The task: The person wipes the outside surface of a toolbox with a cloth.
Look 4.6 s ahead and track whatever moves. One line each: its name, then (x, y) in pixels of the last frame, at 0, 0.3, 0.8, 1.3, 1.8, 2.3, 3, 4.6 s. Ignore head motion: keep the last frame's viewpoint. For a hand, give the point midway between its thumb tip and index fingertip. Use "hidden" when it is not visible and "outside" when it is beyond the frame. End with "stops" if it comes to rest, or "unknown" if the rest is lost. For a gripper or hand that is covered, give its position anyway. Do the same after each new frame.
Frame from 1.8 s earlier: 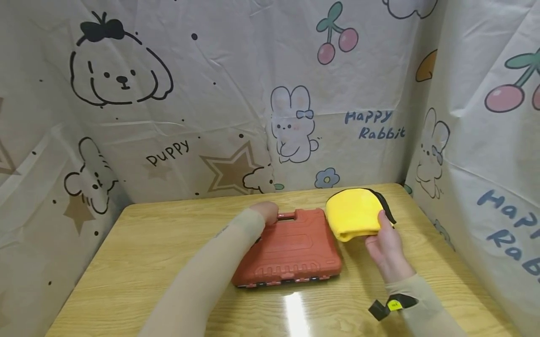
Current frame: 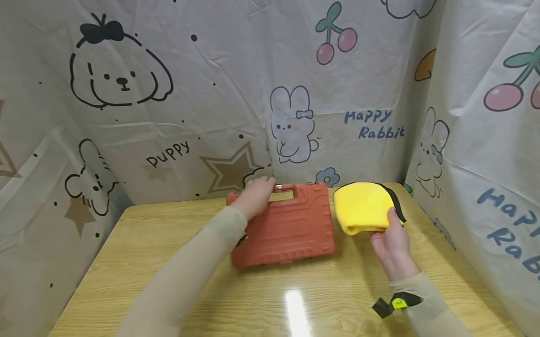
red and black plastic toolbox: (283, 227) (277, 214) (276, 214) (277, 216) (277, 216) (279, 224) (282, 241) (283, 255)
left hand: (266, 191) (264, 186) (264, 190) (273, 195) (273, 194) (277, 211) (281, 255) (285, 285)

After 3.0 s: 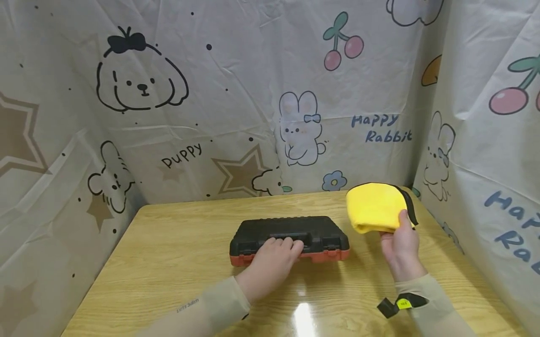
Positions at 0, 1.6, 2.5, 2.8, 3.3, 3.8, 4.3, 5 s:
red and black plastic toolbox: (289, 240) (290, 254) stops
yellow cloth with black trim: (378, 207) (376, 209) (367, 212) (367, 212) (366, 212) (339, 207) (305, 194) (260, 212)
left hand: (288, 253) (292, 283) (224, 224) (224, 229) (235, 232) unknown
right hand: (390, 202) (388, 204) (378, 204) (378, 204) (376, 204) (347, 194) (303, 179) (257, 205)

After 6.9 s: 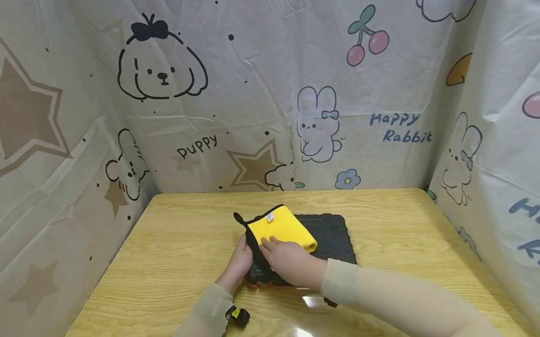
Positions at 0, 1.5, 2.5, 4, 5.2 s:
yellow cloth with black trim: (278, 235) (281, 253) (287, 222) (297, 224) (305, 253)
right hand: (262, 254) (269, 272) (272, 235) (282, 237) (291, 275)

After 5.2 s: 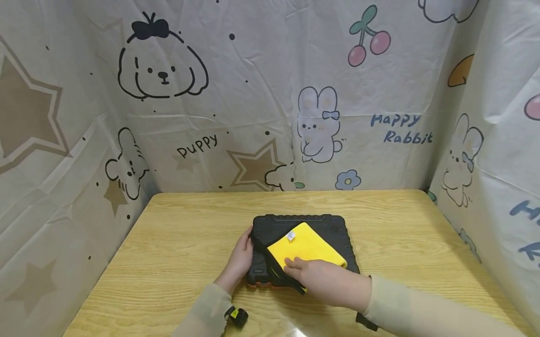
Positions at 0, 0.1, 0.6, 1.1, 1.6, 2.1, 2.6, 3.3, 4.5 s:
yellow cloth with black trim: (305, 254) (305, 254) (304, 246) (307, 226) (313, 214) (317, 215) (318, 220) (321, 241) (326, 257)
right hand: (290, 275) (291, 275) (290, 264) (293, 239) (299, 221) (301, 219) (304, 231) (310, 257) (316, 277)

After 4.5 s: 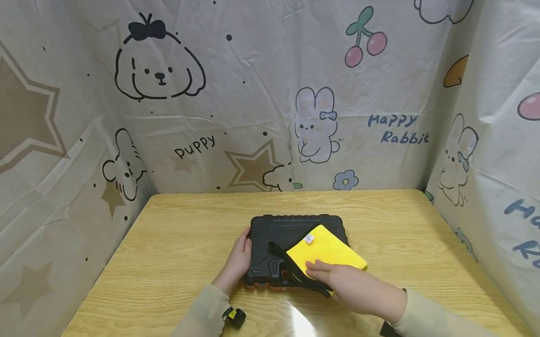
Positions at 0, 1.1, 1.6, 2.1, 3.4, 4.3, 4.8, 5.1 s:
yellow cloth with black trim: (324, 257) (324, 252) (328, 236) (330, 224) (333, 221) (339, 240) (343, 250) (345, 256)
right hand: (314, 278) (313, 267) (314, 248) (315, 233) (316, 226) (323, 253) (326, 267) (327, 272)

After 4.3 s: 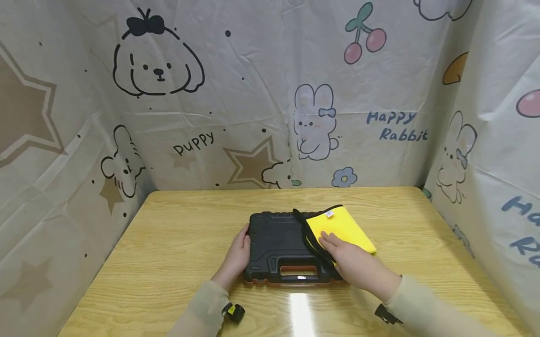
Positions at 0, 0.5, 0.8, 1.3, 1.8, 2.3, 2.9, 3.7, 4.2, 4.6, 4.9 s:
yellow cloth with black trim: (337, 237) (341, 247) (343, 253) (343, 258) (343, 257) (341, 244) (337, 223) (335, 215) (338, 225) (342, 236) (344, 245)
right hand: (322, 249) (324, 263) (325, 268) (326, 275) (324, 272) (324, 254) (323, 231) (326, 220) (328, 231) (332, 246) (334, 256)

